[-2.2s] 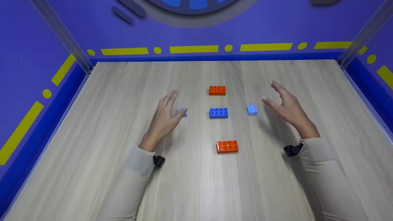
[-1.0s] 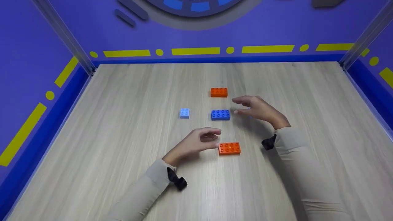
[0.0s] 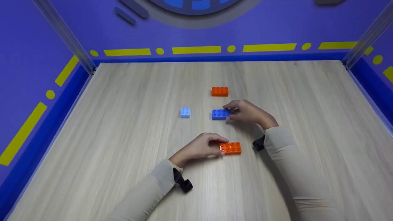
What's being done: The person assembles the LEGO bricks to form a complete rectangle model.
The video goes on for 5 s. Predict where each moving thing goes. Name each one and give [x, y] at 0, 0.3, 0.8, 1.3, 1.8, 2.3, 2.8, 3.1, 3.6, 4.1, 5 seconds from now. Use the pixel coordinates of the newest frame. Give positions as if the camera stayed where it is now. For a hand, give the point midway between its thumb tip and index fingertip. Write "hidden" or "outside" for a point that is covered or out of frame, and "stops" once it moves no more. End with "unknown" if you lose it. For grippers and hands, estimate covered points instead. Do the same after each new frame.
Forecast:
orange 2x4 brick: [230, 148] [230, 148] [229, 148] [225, 146] [221, 144] [216, 140] [213, 137] [212, 135] [212, 132] [213, 130] [214, 127]
blue 2x4 brick: [221, 114] [221, 114] [222, 114] [223, 115] [225, 116] [227, 118] [228, 119] [229, 120] [231, 122] [232, 124] [234, 126]
left hand: [229, 150] [229, 150] [227, 150] [223, 148] [219, 145] [215, 142] [212, 138] [211, 136] [210, 134] [210, 131] [212, 128]
right hand: [227, 116] [227, 117] [227, 118] [229, 118] [231, 119] [233, 121] [234, 122] [235, 123] [236, 125] [237, 126] [239, 129]

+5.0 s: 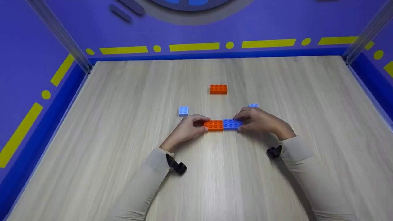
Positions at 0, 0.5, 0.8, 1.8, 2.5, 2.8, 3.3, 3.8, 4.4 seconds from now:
right hand: [238, 128] [239, 128] [239, 128] [237, 118] [235, 101] [232, 96] [227, 92] stops

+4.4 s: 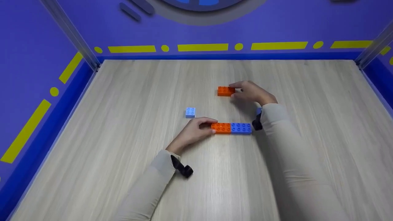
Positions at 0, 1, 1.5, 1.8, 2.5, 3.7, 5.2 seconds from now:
orange 2x4 brick: [226, 91] [231, 99] [232, 102] [233, 103] [234, 106] [233, 113] [231, 123]
right hand: [232, 94] [235, 103] [236, 106] [237, 107] [238, 109] [238, 117] [237, 126]

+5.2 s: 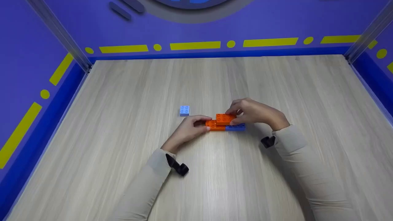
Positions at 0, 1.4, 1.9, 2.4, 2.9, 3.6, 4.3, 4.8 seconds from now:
left hand: [213, 126] [213, 126] [213, 126] [213, 127] [213, 127] [213, 126] [209, 122] [196, 113]

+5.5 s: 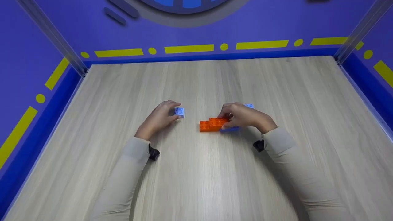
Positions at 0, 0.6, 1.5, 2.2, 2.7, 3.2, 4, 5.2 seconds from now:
light blue 2x2 brick: [179, 112] [179, 113] [184, 115] [191, 115] [198, 118] [202, 122] stops
left hand: [183, 113] [183, 115] [187, 117] [194, 118] [201, 122] [204, 124] [207, 126] [207, 126]

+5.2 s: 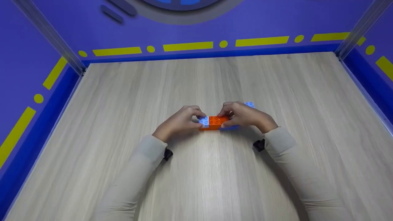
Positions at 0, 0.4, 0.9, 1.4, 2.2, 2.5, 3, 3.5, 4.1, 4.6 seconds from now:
right hand: [222, 126] [222, 126] [222, 125] [224, 124] [233, 113] [239, 110] [246, 109] [248, 109] stops

